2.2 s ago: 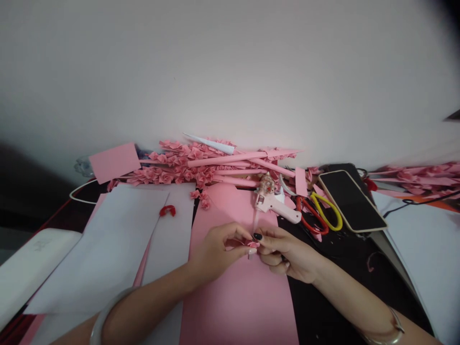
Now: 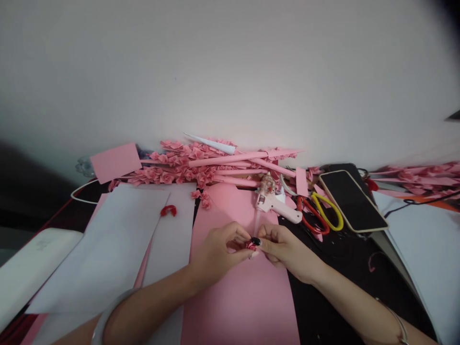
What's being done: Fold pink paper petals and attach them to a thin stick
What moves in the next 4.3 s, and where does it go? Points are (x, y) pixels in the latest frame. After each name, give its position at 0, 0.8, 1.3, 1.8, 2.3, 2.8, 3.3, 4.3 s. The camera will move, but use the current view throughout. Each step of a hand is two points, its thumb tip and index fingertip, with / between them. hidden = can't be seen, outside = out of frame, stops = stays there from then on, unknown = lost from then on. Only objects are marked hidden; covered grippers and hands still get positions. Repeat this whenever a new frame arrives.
left hand: (256, 252)/(249, 245) (252, 246)/(249, 239) (254, 254)/(252, 240) (255, 255)/(252, 248) (254, 253)/(251, 249) (253, 246)/(250, 243) (251, 241)/(254, 238) (255, 254)/(252, 252)
right hand: (254, 238)/(265, 245) (259, 227)/(264, 238) (256, 241)/(259, 246) (252, 239)/(263, 246) (254, 241)/(265, 248) (260, 227)/(269, 238) (264, 224)/(267, 234) (249, 244)/(263, 249)

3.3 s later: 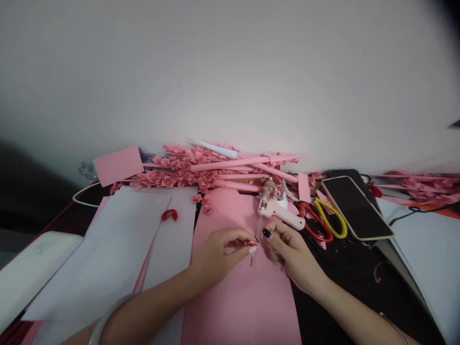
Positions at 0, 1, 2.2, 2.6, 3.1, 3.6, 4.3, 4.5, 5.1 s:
small pink paper flower: (250, 244) (253, 256) (251, 239) (249, 235) (250, 236) (250, 238) stops
left hand: (252, 248)/(256, 245) (256, 261)/(254, 260) (250, 237)/(253, 234) (249, 233)/(248, 229) (250, 236)/(252, 233) (252, 240)/(254, 235) (253, 243)/(253, 241) (252, 242)/(254, 239) (252, 241)/(256, 237)
right hand: (266, 230)/(268, 240) (251, 250)/(265, 256) (261, 237)/(260, 239) (260, 243)/(258, 244) (260, 242)/(258, 245) (262, 238)/(259, 244) (263, 243)/(257, 248) stops

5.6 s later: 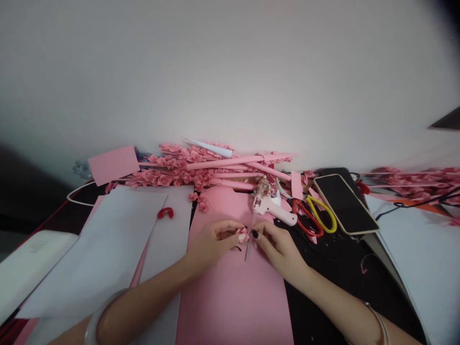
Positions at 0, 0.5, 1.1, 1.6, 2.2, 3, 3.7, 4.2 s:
small pink paper flower: (243, 235) (222, 207) hidden hidden hidden (206, 198) stops
small pink paper square: (221, 197) (221, 197) (221, 197) (220, 192) (221, 193) (244, 222) (247, 217) (246, 226)
left hand: (246, 234)/(248, 229) (227, 213)/(225, 203) (211, 195)/(215, 186) (218, 203)/(228, 197) (217, 205)/(229, 199) (241, 245)/(257, 245) (235, 215)/(238, 222) (243, 227)/(247, 235)
right hand: (256, 233)/(253, 241) (259, 225)/(260, 240) (259, 225)/(257, 239) (258, 226)/(257, 242) (257, 227)/(256, 243) (260, 221)/(254, 230) (260, 224)/(252, 219) (266, 227)/(256, 208)

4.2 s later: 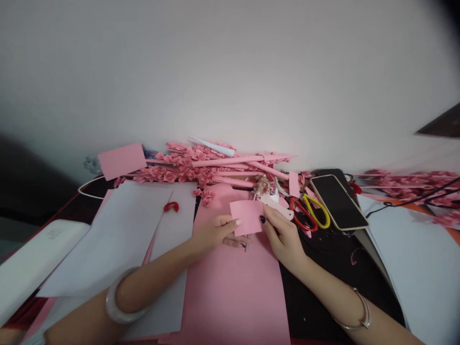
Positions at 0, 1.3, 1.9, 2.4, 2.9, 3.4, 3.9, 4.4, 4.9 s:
small pink paper square: (247, 217) (239, 221) (239, 221) (239, 220) (239, 220) (239, 221) (251, 238) (253, 232) (252, 232)
left hand: (244, 220)/(247, 228) (241, 215)/(247, 220) (240, 217)/(244, 222) (241, 222)/(247, 223) (239, 233)/(251, 225) (241, 233)/(250, 231) (240, 240)/(254, 233) (245, 234)/(235, 243) (245, 234)/(235, 244)
right hand: (265, 221)/(256, 203) (253, 239)/(238, 223) (252, 239)/(237, 222) (252, 239)/(237, 224) (253, 240)/(236, 225) (255, 238)/(241, 221) (246, 239)/(250, 239) (250, 232)/(251, 234) (250, 232)/(248, 234)

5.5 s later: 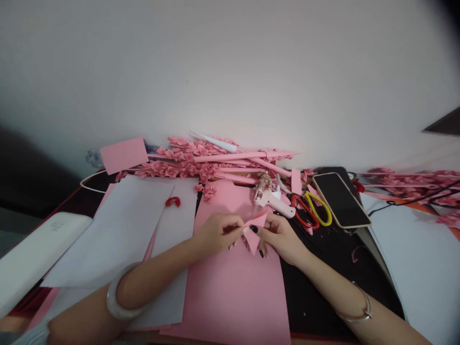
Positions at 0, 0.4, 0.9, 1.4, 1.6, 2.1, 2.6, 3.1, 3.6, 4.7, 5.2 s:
small pink paper square: (254, 232) (251, 234) (249, 235) (250, 231) (250, 230) (250, 231) (249, 231) (249, 230) (248, 229) (247, 230) (246, 225)
left hand: (245, 229)/(239, 240) (245, 228)/(237, 237) (247, 227)/(243, 235) (243, 221)/(254, 221) (242, 221)/(251, 223) (242, 223)/(248, 231) (242, 225)/(249, 232) (244, 224)/(248, 229) (244, 222)/(251, 227) (243, 223)/(249, 229) (241, 218)/(245, 223)
right hand: (252, 229)/(251, 228) (256, 225)/(258, 218) (253, 227)/(259, 234) (255, 222)/(261, 230) (255, 222)/(261, 229) (255, 222)/(261, 230) (257, 224)/(256, 224) (258, 223)/(263, 233) (257, 223)/(258, 231) (256, 223)/(256, 229) (254, 222)/(258, 226)

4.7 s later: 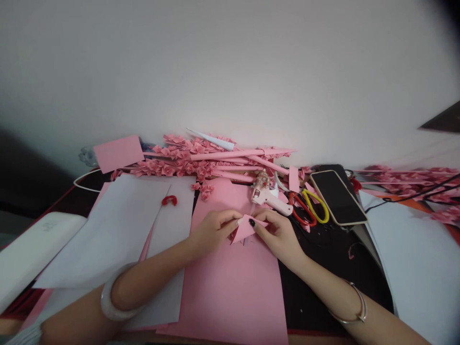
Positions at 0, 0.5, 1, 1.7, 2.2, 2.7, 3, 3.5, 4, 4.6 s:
left hand: (240, 221)/(246, 227) (238, 216)/(242, 221) (240, 221)/(243, 221) (240, 225)/(240, 229) (240, 226)/(241, 228) (241, 225)/(240, 229) (239, 226)/(237, 231) (239, 222)/(234, 228) (239, 220)/(232, 225) (246, 225)/(238, 231)
right hand: (253, 221)/(253, 227) (251, 220)/(256, 224) (247, 225)/(254, 231) (248, 231)/(250, 235) (249, 228)/(252, 233) (249, 228)/(252, 232) (248, 227)/(253, 231) (255, 216)/(259, 227) (269, 205)/(267, 221) (255, 218)/(258, 236)

